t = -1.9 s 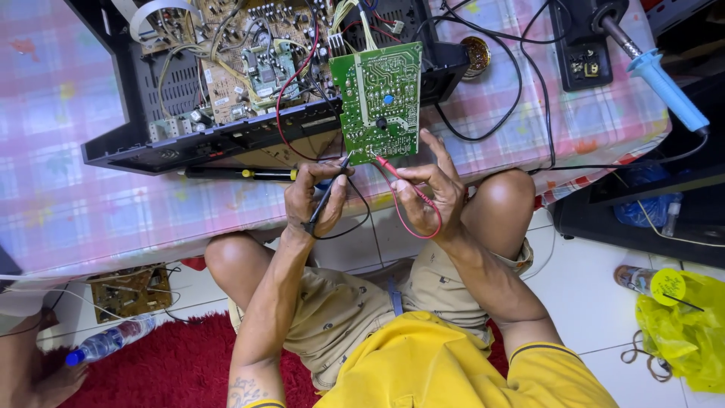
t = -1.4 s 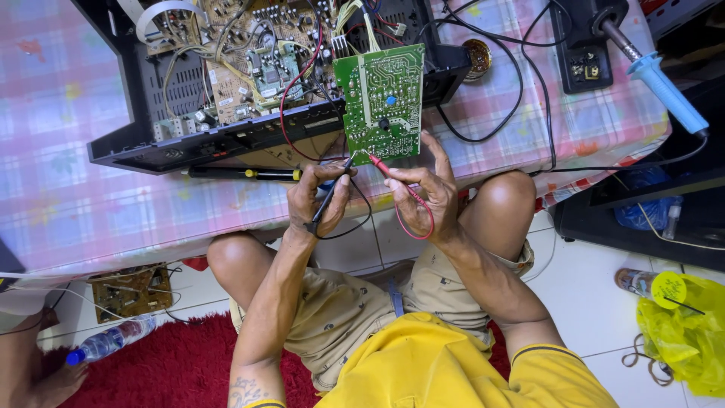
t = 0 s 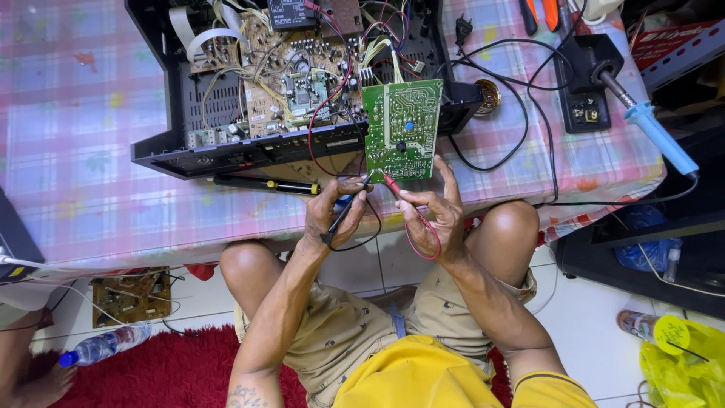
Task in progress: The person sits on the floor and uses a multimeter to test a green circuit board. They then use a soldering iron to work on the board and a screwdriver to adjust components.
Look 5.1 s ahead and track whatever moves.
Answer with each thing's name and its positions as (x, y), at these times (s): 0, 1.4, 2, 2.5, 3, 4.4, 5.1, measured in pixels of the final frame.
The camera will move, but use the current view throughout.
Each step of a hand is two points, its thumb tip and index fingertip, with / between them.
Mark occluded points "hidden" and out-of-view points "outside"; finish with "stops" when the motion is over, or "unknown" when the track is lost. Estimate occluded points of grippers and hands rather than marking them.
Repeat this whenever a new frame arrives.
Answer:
red multimeter probe: (394, 188) (306, 185) (302, 188) (300, 190) (303, 191) (334, 192) (348, 191)
black multimeter probe: (346, 212) (310, 236) (313, 226) (311, 226) (314, 229) (320, 236) (329, 230)
black power plug with cord: (462, 28) (462, 28) (462, 28) (498, 4) outside (456, 66) (394, 170)
left hand: (361, 193)/(361, 188) (326, 225)/(321, 212) (324, 208)/(326, 202) (321, 207)/(324, 202) (325, 209)/(330, 205) (341, 211)/(349, 214) (354, 215)/(363, 219)
right hand: (405, 203)/(404, 196) (342, 216)/(327, 199) (514, 12)/outside (503, 4)/(501, 0) outside (457, 107)/(463, 84) (403, 176)/(399, 163)

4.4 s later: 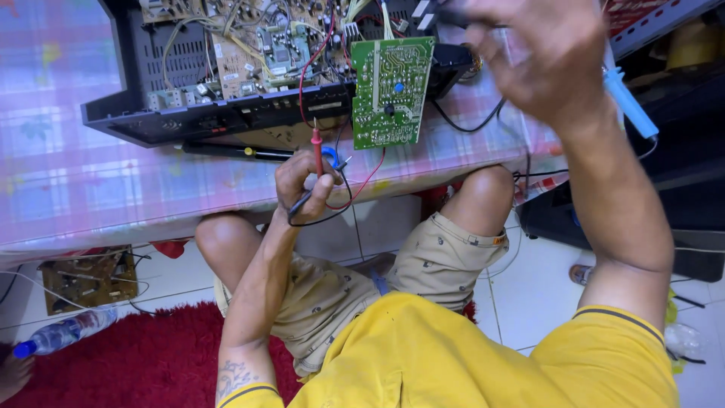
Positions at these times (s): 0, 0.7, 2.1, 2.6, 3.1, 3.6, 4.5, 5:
red multimeter probe: (317, 154) (331, 153) (333, 154) (334, 153) (334, 153) (332, 152) (326, 154) (314, 154)
black multimeter probe: (304, 201) (313, 194) (312, 194) (313, 193) (313, 193) (313, 193) (310, 197) (317, 192)
black power plug with cord: (449, 16) (380, 133) (371, 139) (373, 139) (375, 136) (376, 136) (493, 58) (522, 41)
left hand: (325, 174)/(332, 178) (338, 178)/(346, 183) (341, 177)/(348, 183) (340, 177)/(348, 185) (341, 178)/(348, 183) (341, 176)/(349, 183) (334, 178)/(343, 182) (341, 175)/(339, 169)
right hand: (448, 61)/(454, 36) (387, 137)/(384, 123) (380, 143)/(385, 138) (379, 142)/(386, 137) (381, 139)/(386, 136) (382, 139)/(387, 137) (487, 58)/(489, 48) (515, 62)/(513, 42)

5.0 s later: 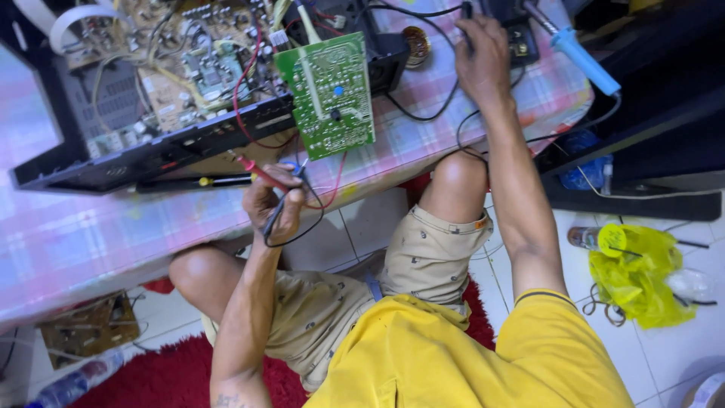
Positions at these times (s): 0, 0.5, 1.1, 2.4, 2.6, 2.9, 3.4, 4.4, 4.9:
red multimeter probe: (264, 176) (303, 189) (343, 158) (336, 154) (335, 154) (335, 154) (335, 153) (348, 145) (334, 152)
black multimeter probe: (275, 213) (304, 225) (284, 197) stops
left hand: (296, 192)/(295, 185) (329, 200)/(315, 209) (304, 178)/(309, 169) (302, 173)/(307, 165) (302, 173)/(307, 166) (301, 172)/(308, 166) (301, 173)/(308, 166) (297, 173)/(301, 165) (295, 174)/(301, 162)
right hand: (464, 38)/(457, 18) (326, 205)/(312, 202) (352, 173)/(341, 163) (347, 167)/(337, 160) (348, 166)/(337, 160) (348, 167)/(337, 161) (347, 168)/(336, 160) (348, 146)/(346, 139) (346, 176)/(336, 165)

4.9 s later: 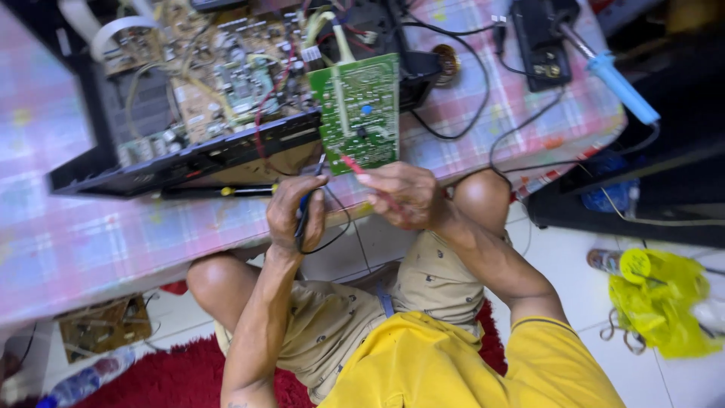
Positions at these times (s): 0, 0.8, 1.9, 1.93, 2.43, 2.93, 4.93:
red multimeter probe: (359, 171) (369, 171) (364, 163) (364, 162) (365, 161) (297, 241) (279, 230)
black multimeter probe: (305, 210) (305, 205) (308, 205) (307, 205) (309, 210) (321, 211) (308, 200)
left hand: (318, 191)/(325, 179) (318, 191)/(318, 178) (320, 190)/(322, 179) (320, 190)/(322, 179) (324, 207)/(321, 192) (312, 249)/(321, 228) (302, 228)/(310, 202)
right hand: (369, 196)/(361, 184) (384, 180)/(380, 177) (387, 169)/(376, 163) (387, 168)/(376, 162) (388, 169)/(375, 160) (340, 246)/(330, 238) unknown

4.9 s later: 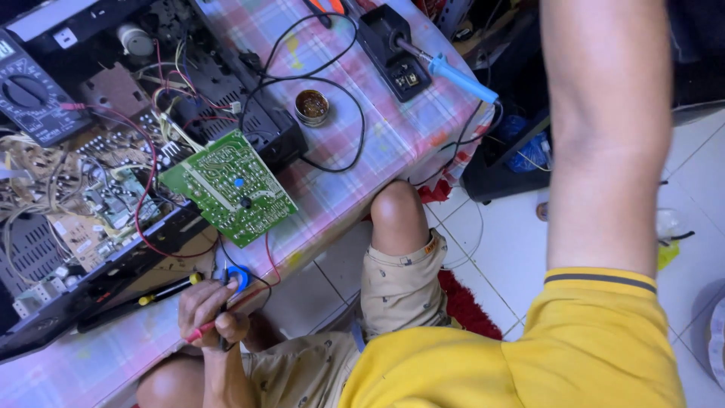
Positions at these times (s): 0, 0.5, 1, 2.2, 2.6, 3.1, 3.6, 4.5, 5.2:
red multimeter probe: (203, 331) hidden hidden hidden hidden hidden (198, 348) (242, 318) (319, 201)
black multimeter probe: (225, 289) (230, 287) (232, 292) (231, 285) (228, 287) (224, 286) (220, 293) (240, 357) (221, 317)
left hand: (224, 321)/(231, 288) (226, 312)/(238, 296) (241, 306)/(237, 294) (241, 301)/(237, 291) (228, 317)/(236, 293) (224, 313)/(233, 291) (217, 330)/(230, 298) (255, 315)/(255, 314) (232, 298)/(234, 283)

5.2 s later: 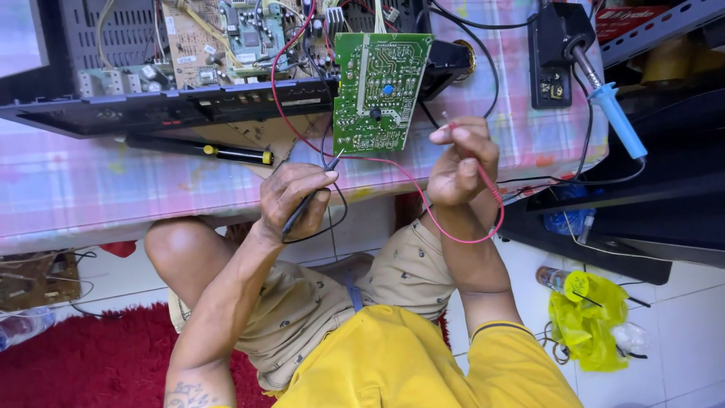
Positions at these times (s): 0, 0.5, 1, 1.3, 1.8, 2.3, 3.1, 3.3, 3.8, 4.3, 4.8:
red multimeter probe: (464, 145) (390, 171) (251, 169) (290, 178) (272, 201) (289, 204) (314, 201) (319, 202) (326, 203) (331, 189) (434, 101)
black multimeter probe: (306, 202) (284, 198) (255, 219) (276, 220) (235, 234) (264, 235) (302, 230) (305, 233) (300, 233) (303, 233) (300, 186)
small blue spool: hidden hidden hidden hidden hidden (312, 255) (510, 72) (504, 69) (499, 71) (514, 68) (514, 68)
left hand: (326, 190)/(334, 177) (309, 183)/(322, 166) (286, 191)/(290, 188) (299, 196)/(297, 200) (268, 217)/(274, 205) (295, 222)/(293, 207) (331, 216)/(325, 205) (337, 220)/(329, 206) (335, 217)/(323, 210) (331, 202)/(313, 206) (317, 182)/(314, 168)
right hand: (467, 168)/(450, 139) (379, 187)/(375, 167) (328, 272)/(315, 256) (323, 235)/(308, 225) (286, 206)/(269, 195) (321, 255)/(307, 239) (502, 82)/(519, 45) (493, 73)/(503, 64) (475, 84)/(496, 53) (336, 197)/(322, 203) (448, 127)/(423, 103)

